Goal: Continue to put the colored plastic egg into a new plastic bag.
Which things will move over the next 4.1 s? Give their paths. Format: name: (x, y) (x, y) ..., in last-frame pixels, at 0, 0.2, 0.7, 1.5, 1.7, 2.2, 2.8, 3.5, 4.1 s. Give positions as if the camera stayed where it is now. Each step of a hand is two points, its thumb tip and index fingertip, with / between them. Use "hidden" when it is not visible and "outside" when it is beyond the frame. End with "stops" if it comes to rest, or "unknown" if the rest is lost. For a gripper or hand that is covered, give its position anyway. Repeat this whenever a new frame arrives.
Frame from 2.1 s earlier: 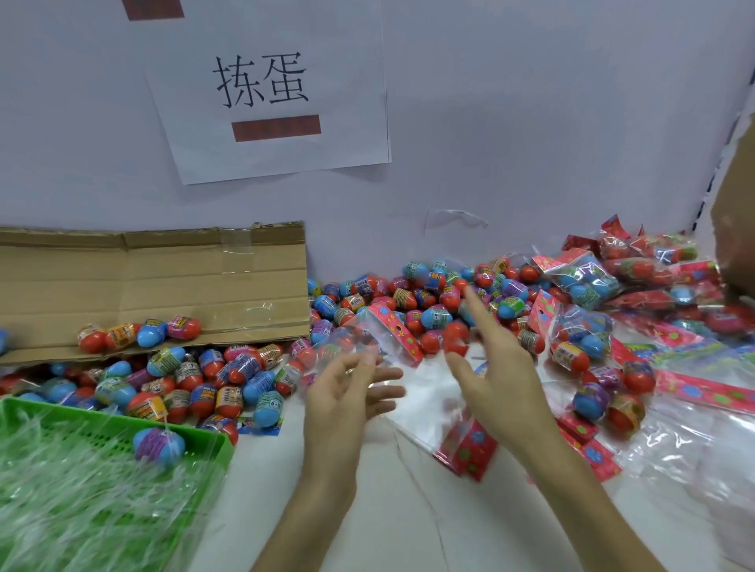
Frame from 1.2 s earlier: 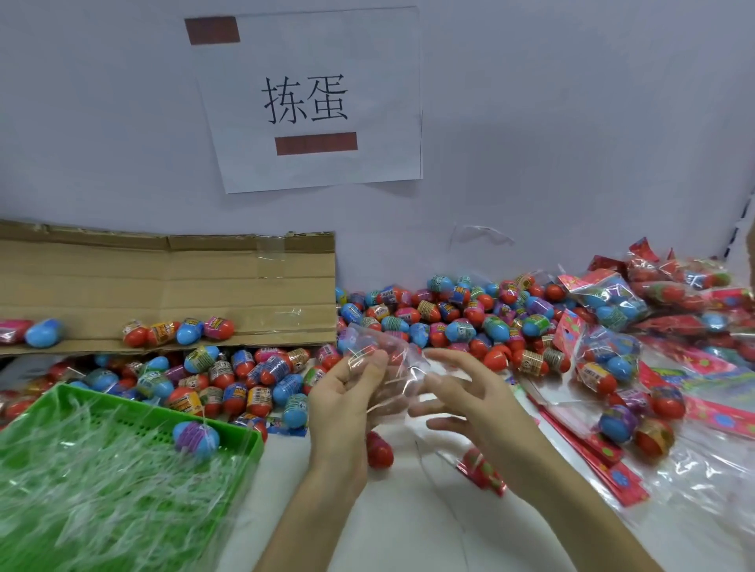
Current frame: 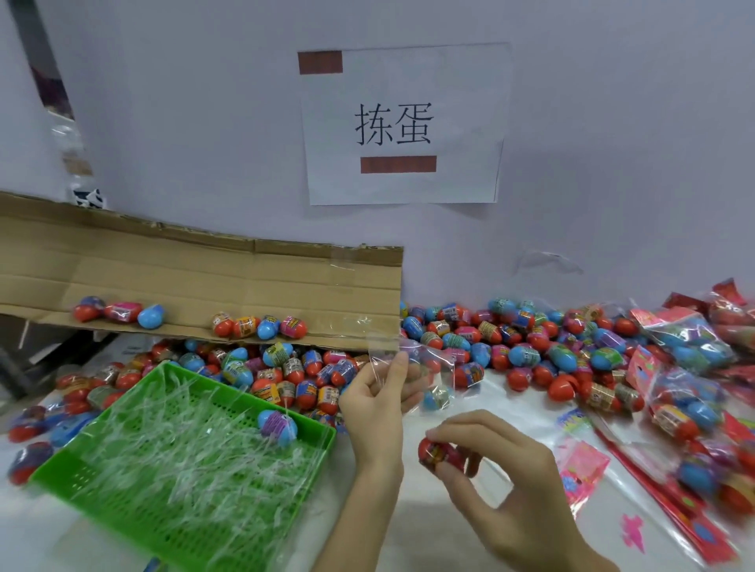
clear plastic bag with red header: (413, 372) (427, 367) (439, 361) (439, 359) (451, 358) (428, 356) (466, 361) (387, 352) (390, 345)
red egg with pink wrapper: (441, 454) (448, 426) (473, 403) (483, 399) (485, 394) (495, 394) (474, 386) (384, 357) (388, 356)
left hand: (401, 354)/(409, 364) (410, 356)/(417, 367) (443, 370)/(457, 375) (424, 368)/(449, 368) (453, 377)/(467, 369) (419, 362)/(441, 351) (459, 375)/(488, 379) (374, 349)/(393, 342) (374, 346)/(396, 341)
right hand: (440, 461)/(428, 433) (440, 434)/(433, 406) (471, 417)/(470, 398) (487, 416)/(488, 391) (484, 413)/(491, 387) (496, 407)/(500, 388) (482, 407)/(491, 392) (439, 420)/(471, 349) (431, 398)/(430, 382)

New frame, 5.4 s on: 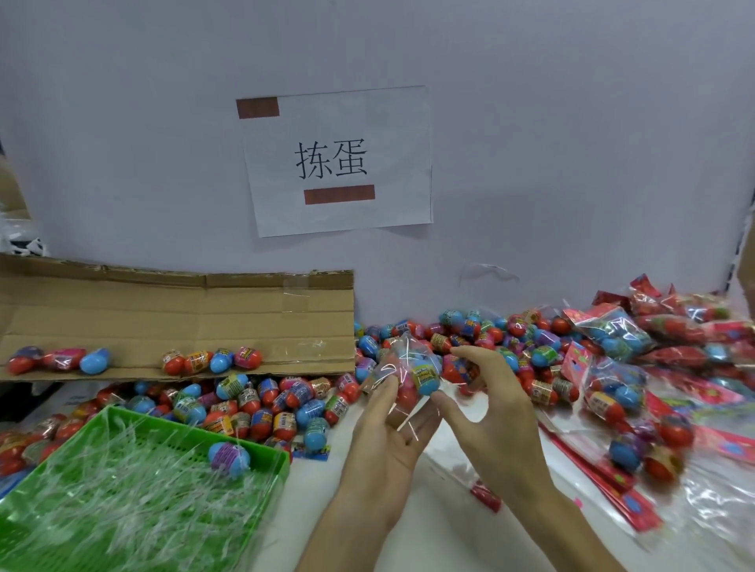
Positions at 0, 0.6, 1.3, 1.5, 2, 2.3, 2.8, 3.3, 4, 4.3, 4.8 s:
clear plastic bag with red header: (407, 372) (386, 375) (370, 366) (348, 371) (326, 373) (334, 371) (370, 352) (387, 364) (384, 368) (393, 383) (410, 395)
red egg with pink wrapper: (407, 393) (391, 390) (366, 376) (339, 377) (322, 374) (325, 372) (363, 369) (378, 373) (369, 371) (373, 384) (381, 406)
blue egg with green wrapper: (423, 375) (405, 368) (397, 365) (367, 356) (347, 357) (360, 353) (393, 354) (395, 350) (399, 356) (403, 374) (413, 409)
red egg with blue wrapper: (454, 369) (437, 380) (386, 389) (362, 391) (342, 386) (350, 385) (385, 379) (396, 383) hidden hidden hidden
red egg with purple-pink wrapper: hidden hidden hidden (405, 373) (404, 369) (411, 377) (412, 382) (414, 370) (418, 374) (419, 375) (423, 378)
left hand: (400, 381)/(418, 370) (384, 379)/(409, 376) (384, 379)/(402, 380) (359, 370)/(376, 367) (333, 370)/(357, 367) (343, 361)/(356, 357) (389, 373)/(400, 365) (410, 383)/(416, 373) (395, 396)/(402, 378) (381, 369)/(399, 363) (406, 373)/(415, 369)
right hand: (432, 395)/(452, 349) (434, 396)/(438, 364) (418, 427)/(391, 391) (439, 404)/(416, 384) (404, 366)/(394, 359) (407, 386)/(410, 356) (408, 395)/(411, 375) (428, 383)/(424, 373) (428, 411)/(399, 373) (416, 397)/(403, 364) (433, 386)/(418, 376)

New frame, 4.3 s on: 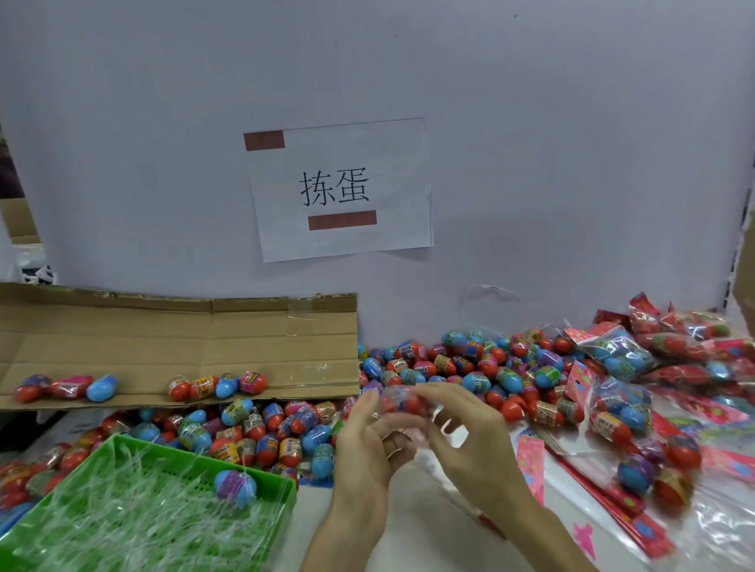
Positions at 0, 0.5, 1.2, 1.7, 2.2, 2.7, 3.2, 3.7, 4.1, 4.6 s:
clear plastic bag with red header: (399, 407) (416, 419) (417, 455) (418, 456) (413, 455) (429, 446) (417, 440) (416, 445) (424, 464) (435, 475)
red egg with pink wrapper: (379, 407) (387, 430) (401, 466) (400, 466) (393, 468) (421, 461) (438, 450) (436, 463) (443, 481) (447, 493)
blue egg with green wrapper: (409, 397) (419, 434) (434, 467) (436, 465) (430, 463) (417, 461) (404, 458) (398, 468) (409, 483) (422, 494)
red egg with blue wrapper: hidden hidden (407, 438) (404, 438) (396, 438) (423, 426) (431, 419) (429, 435) (437, 451) (444, 458)
red egg with purple-pink wrapper: (425, 399) (428, 402) (435, 435) (435, 432) (425, 431) (436, 411) (391, 416) (397, 432) (414, 446) hidden
left hand: (386, 393)/(404, 386) (412, 397)/(420, 392) (411, 400)/(418, 397) (406, 401)/(410, 394) (396, 404)/(398, 398) (428, 394)/(444, 394) (425, 408)/(411, 403) (389, 399)/(395, 394) (403, 403)/(413, 391) (424, 411)/(446, 390)
right hand: (422, 420)/(409, 388) (439, 410)/(423, 399) (424, 405)/(421, 416) (423, 416)/(420, 414) (419, 414)/(424, 421) (440, 391)/(426, 390) (433, 379)/(420, 381) (436, 389)/(427, 399) (430, 396)/(434, 380) (426, 401)/(423, 391)

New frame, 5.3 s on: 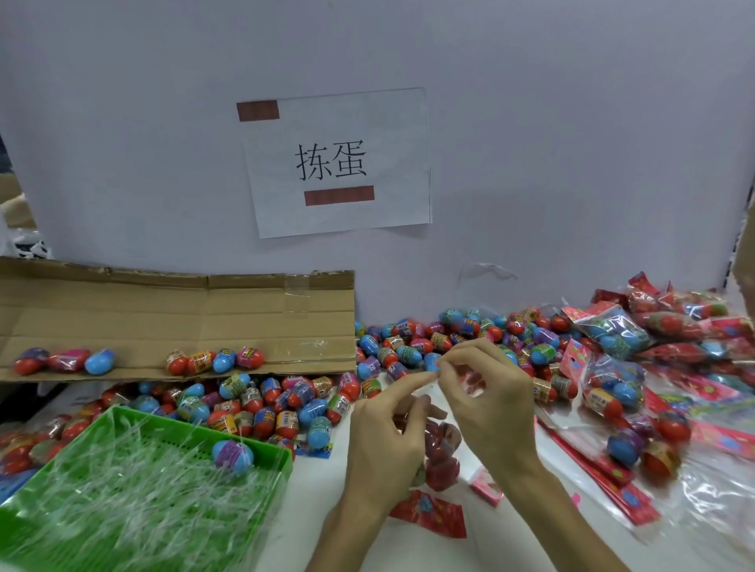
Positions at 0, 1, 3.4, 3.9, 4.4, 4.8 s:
clear plastic bag with red header: (432, 462) (426, 453) hidden hidden (395, 436) (403, 431)
red egg with pink wrapper: (442, 473) (430, 466) hidden hidden (411, 446) (420, 439)
red egg with blue wrapper: (446, 440) (433, 436) hidden hidden (403, 418) (414, 411)
green plastic basket: (139, 501) (139, 501) (127, 530) (121, 517) stops
left hand: (426, 394)/(442, 366) (406, 390)/(428, 369) unknown
right hand: (442, 365)/(439, 366) (423, 385)/(428, 381) (84, 503)/(88, 452) (128, 394)/(120, 411) (392, 323)/(376, 327) (426, 391)/(424, 383)

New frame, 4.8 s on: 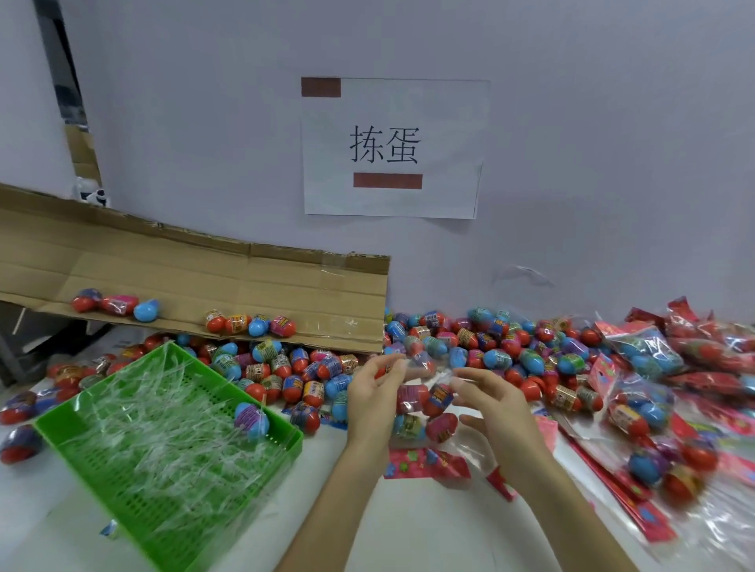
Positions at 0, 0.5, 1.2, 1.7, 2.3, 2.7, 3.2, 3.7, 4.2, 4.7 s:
clear plastic bag with red header: (425, 416) (439, 409) (453, 411) (457, 414) (460, 419) (462, 418) (468, 418) (469, 417) (459, 414) (461, 418)
red egg with pink wrapper: (441, 427) (457, 416) (471, 418) (476, 418) (481, 419) (483, 418) (489, 421) (489, 414) (476, 409) (481, 415)
blue egg with green wrapper: (408, 427) (422, 419) (435, 419) (439, 420) (445, 424) (448, 422) (454, 424) (454, 419) (441, 415) (446, 421)
red egg with blue wrapper: (438, 399) (449, 390) (463, 391) (468, 390) (473, 395) (471, 395) hidden hidden hidden hidden
red egg with purple-pink wrapper: (412, 399) (421, 388) (436, 388) (441, 390) (444, 394) (442, 396) (450, 394) (450, 389) (441, 383) (446, 389)
left hand: (403, 361)/(404, 357) (408, 352)/(419, 348) (426, 374)/(427, 366) (434, 375)/(434, 368) (441, 375)/(442, 381) (439, 377)/(436, 381) (428, 364)/(437, 392) (445, 415)/(433, 393) (446, 382)/(434, 375) (447, 409)/(427, 387)
right hand: (452, 382)/(450, 374) (468, 378)/(457, 363) (484, 378)/(471, 363) (485, 378)/(475, 367) (487, 373)/(483, 375) (484, 382)/(493, 384) (487, 372)/(500, 388) (489, 374)/(501, 388) (488, 392)/(484, 383) (486, 380)/(494, 387)

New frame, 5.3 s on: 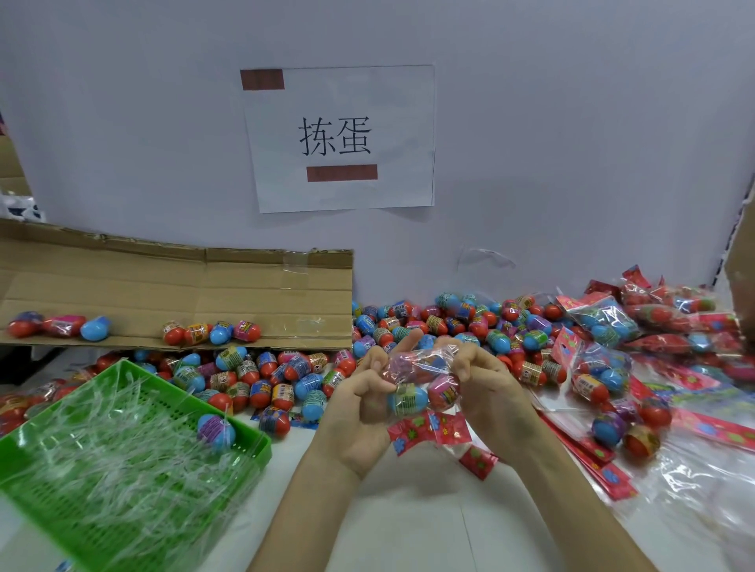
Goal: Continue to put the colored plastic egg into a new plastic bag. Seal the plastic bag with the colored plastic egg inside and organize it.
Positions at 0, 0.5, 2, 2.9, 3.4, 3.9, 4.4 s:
clear plastic bag with red header: (423, 396) (393, 373) (403, 384) hidden hidden hidden hidden
red egg with pink wrapper: (444, 393) (403, 359) (421, 381) hidden hidden hidden hidden
blue egg with green wrapper: (407, 401) (381, 380) (393, 395) hidden hidden hidden hidden
red egg with purple-pink wrapper: (403, 369) (369, 352) (381, 368) hidden hidden hidden hidden
left hand: (406, 391)/(385, 371) (378, 377)/(372, 337) (379, 392)/(383, 343) (356, 363)/(367, 344) (382, 392)/(398, 377) (382, 364)/(391, 372) (388, 373)/(390, 374)
right hand: (448, 372)/(461, 380) (459, 371)/(433, 343) (426, 362)/(417, 364) (479, 366)/(472, 345) (445, 417)/(442, 391) (450, 365)/(443, 359) (460, 354)/(455, 326)

